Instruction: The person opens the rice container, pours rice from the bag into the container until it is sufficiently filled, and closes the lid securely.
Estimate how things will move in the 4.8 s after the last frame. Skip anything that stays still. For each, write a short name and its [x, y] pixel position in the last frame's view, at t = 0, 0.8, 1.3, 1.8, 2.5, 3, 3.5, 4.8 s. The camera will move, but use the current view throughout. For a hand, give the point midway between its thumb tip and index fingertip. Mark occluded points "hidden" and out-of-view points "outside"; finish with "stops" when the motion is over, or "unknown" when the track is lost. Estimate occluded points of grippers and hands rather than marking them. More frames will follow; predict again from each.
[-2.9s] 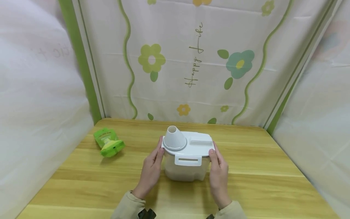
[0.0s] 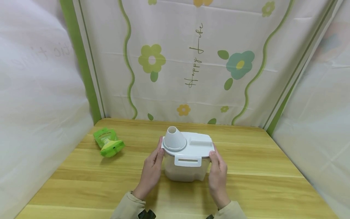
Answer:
left hand: [162, 144] [162, 144] [162, 144] [160, 146] [171, 158] [173, 156] [168, 145] [172, 130]
right hand: [213, 148] [213, 148] [213, 148] [217, 136] [211, 132] [210, 134] [205, 143] [204, 155]

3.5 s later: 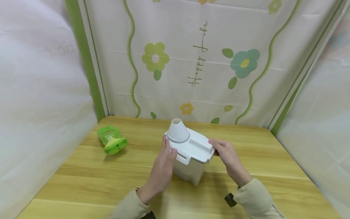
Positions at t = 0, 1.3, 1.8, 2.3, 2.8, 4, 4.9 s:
left hand: [171, 143] [175, 128] [175, 140] [173, 142] [173, 142] unknown
right hand: [208, 143] [207, 154] [206, 144] [207, 145] [208, 145] [208, 144] [207, 142]

